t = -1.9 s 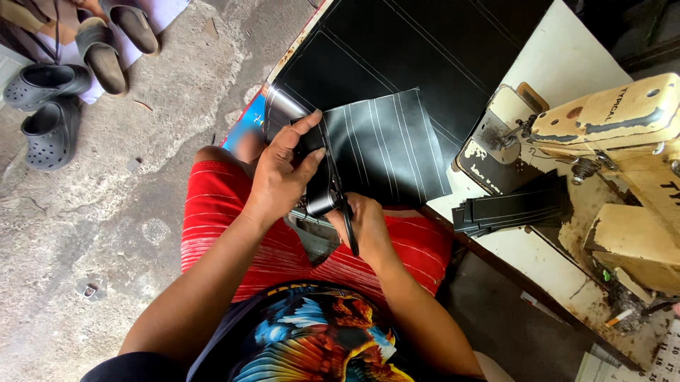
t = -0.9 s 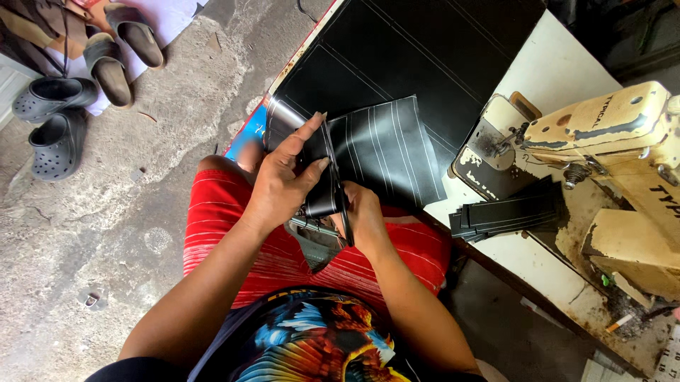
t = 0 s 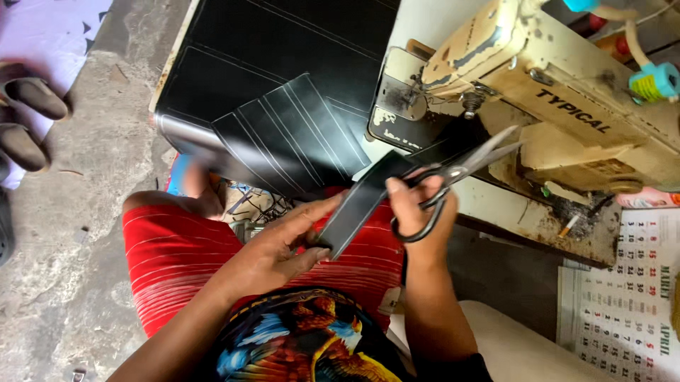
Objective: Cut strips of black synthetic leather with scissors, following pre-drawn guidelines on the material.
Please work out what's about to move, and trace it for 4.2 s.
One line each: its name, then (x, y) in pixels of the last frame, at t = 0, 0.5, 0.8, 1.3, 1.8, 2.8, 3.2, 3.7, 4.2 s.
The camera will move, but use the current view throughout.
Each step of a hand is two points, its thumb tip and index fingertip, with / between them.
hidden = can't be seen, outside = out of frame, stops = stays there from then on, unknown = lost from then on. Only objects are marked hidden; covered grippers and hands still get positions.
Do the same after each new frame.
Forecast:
black-handled scissors: (448, 178) (471, 206) (323, 241) (305, 233) stops
small lined black leather sheet: (289, 138) (289, 138) (287, 138) (285, 139) (285, 138) (288, 145) (287, 155) (289, 158) (293, 163)
black leather strip: (361, 204) (433, 163) stops
left hand: (323, 249)/(341, 192) (280, 209)/(269, 200) (273, 197)/(270, 167) (278, 203)/(268, 167) (279, 205)/(270, 167) (284, 212)/(273, 177) (280, 208)/(267, 170) (274, 199)/(262, 164) (277, 206)/(264, 171)
right hand: (391, 182)/(401, 178) (435, 193)/(453, 196) (317, 273)/(322, 264) (288, 248)/(302, 253) (289, 245)/(308, 259) (289, 244)/(307, 259) (281, 243)/(300, 255) (288, 248)/(309, 263) (286, 243)/(303, 255)

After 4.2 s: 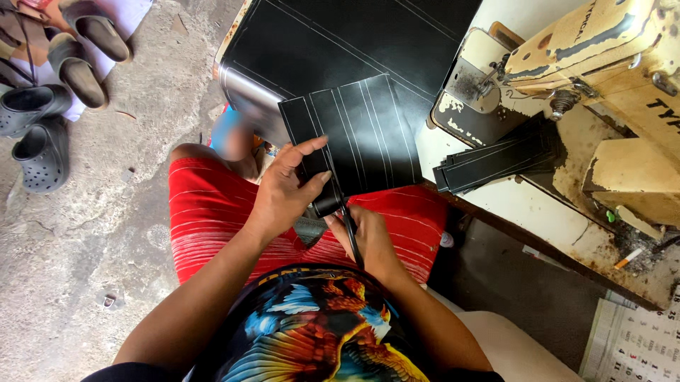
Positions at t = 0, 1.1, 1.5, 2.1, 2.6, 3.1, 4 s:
black-handled scissors: (344, 210) (341, 201) (343, 199) (340, 186) (339, 175) (323, 134) (585, 173)
small lined black leather sheet: (351, 138) (358, 142) (357, 142) (366, 141) (371, 139) (363, 112) (366, 116)
black leather strip: hidden (315, 165) (317, 163) (320, 160) (322, 154) (314, 114) (523, 178)
left hand: (325, 179)/(319, 141) (320, 156)/(315, 116) (326, 157)/(323, 120) (330, 144)/(326, 94) (334, 142)/(332, 84) (327, 100)/(329, 36) (495, 217)/(546, 166)
right hand: (326, 218)/(340, 233) (320, 208)/(331, 217) (325, 203)/(333, 214) (323, 192)/(335, 202) (319, 189)/(331, 199) (301, 148)/(312, 162) (568, 172)/(585, 179)

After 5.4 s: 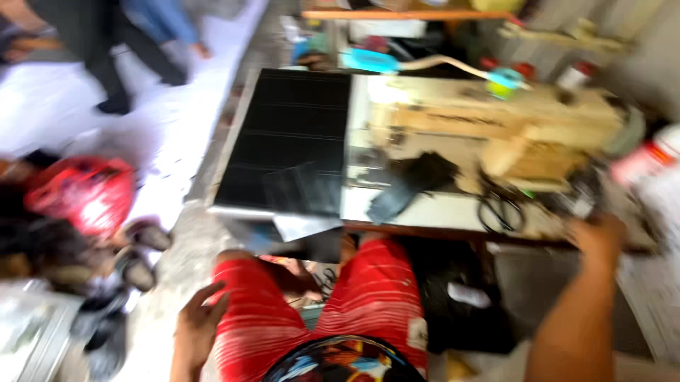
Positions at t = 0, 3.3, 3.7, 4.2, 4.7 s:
cigarette: hidden hidden (573, 197) (577, 197) (561, 205)
left hand: (229, 297)/(227, 285) (287, 226)/(280, 224) (285, 219)/(275, 217) (292, 221)/(279, 217) (293, 218)/(281, 197)
right hand: (568, 219)/(575, 222) (455, 312)/(451, 302) (544, 209)/(558, 203) (568, 221)/(565, 203) (487, 206)/(507, 194)

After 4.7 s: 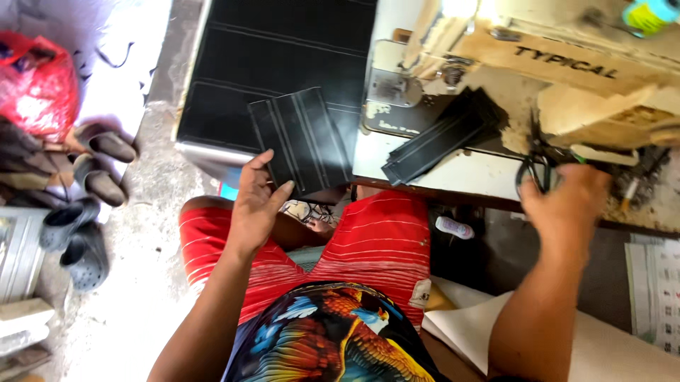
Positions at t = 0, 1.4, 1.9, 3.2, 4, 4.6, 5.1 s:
black-handled scissors: (537, 161) (327, 234) (325, 234) (325, 229) stops
small lined black leather sheet: (300, 140) (293, 149) (294, 149) (300, 154) (303, 159) (307, 162) (311, 164)
left hand: (289, 186)/(273, 155) (297, 205)/(291, 176) (299, 205)/(292, 176) (303, 208)/(295, 180) (304, 205)/(291, 171) (300, 197)/(287, 164) (304, 198)/(293, 166)
right hand: (532, 183)/(563, 173) (314, 250)/(327, 255) (312, 249)/(326, 257) (311, 242)/(327, 253) (312, 241)/(328, 253) (314, 242)/(329, 257) (314, 235)/(328, 249)

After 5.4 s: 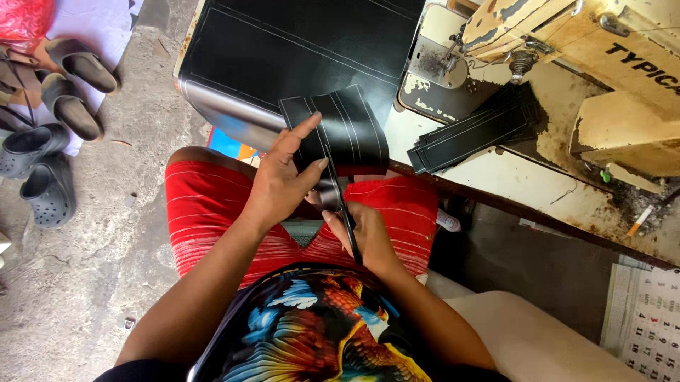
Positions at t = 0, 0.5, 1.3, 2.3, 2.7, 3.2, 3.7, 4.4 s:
black-handled scissors: (341, 204) (342, 199) (341, 186) (336, 164) (320, 138) (314, 125) (350, 134) (570, 155)
small lined black leather sheet: (338, 134) (340, 135) (344, 134) (352, 121) (340, 98) (336, 90) (334, 100) (334, 100)
black leather strip: hidden hidden (314, 146) (315, 142) (300, 113) (292, 102) (255, 98) (495, 148)
left hand: (324, 165)/(319, 118) (322, 157)/(319, 118) (321, 143)/(320, 104) (325, 137)/(324, 79) (310, 104)/(307, 39) (302, 87)/(299, 17) (268, 106)/(275, 33) (338, 166)/(344, 158)
right hand: (322, 214)/(320, 211) (320, 202)/(315, 195) (316, 193)/(319, 204) (310, 180)/(319, 189) (298, 149)/(312, 167) (286, 137)/(303, 158) (316, 147)/(321, 159) (537, 135)/(568, 151)

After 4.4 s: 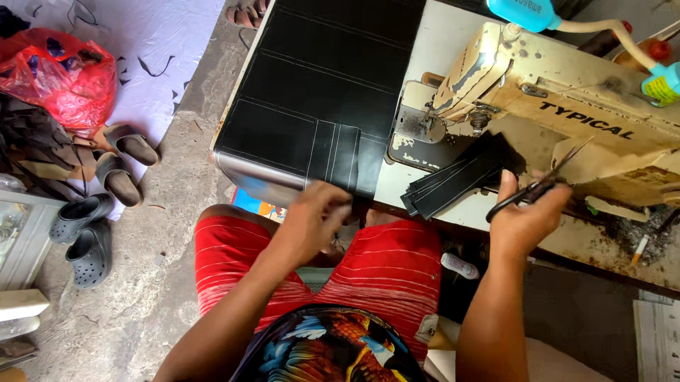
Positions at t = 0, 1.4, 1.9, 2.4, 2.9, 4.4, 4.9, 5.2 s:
black-handled scissors: (537, 188) (349, 223) (349, 218) (350, 211) (350, 214) stops
small lined black leather sheet: (334, 157) (333, 162) (334, 159) (338, 166) (336, 155) (330, 140) (338, 144) (334, 145)
left hand: (340, 209)/(345, 202) (331, 182)/(336, 126) (331, 185)/(333, 126) (334, 188)/(338, 131) (331, 181)/(336, 129) stops
right hand: (506, 174)/(534, 185) (321, 242)/(334, 247) (322, 237)/(342, 254) (323, 230)/(341, 245) (324, 229)/(344, 248) (330, 225)/(336, 234) (319, 224)/(330, 234) (327, 223)/(339, 239)

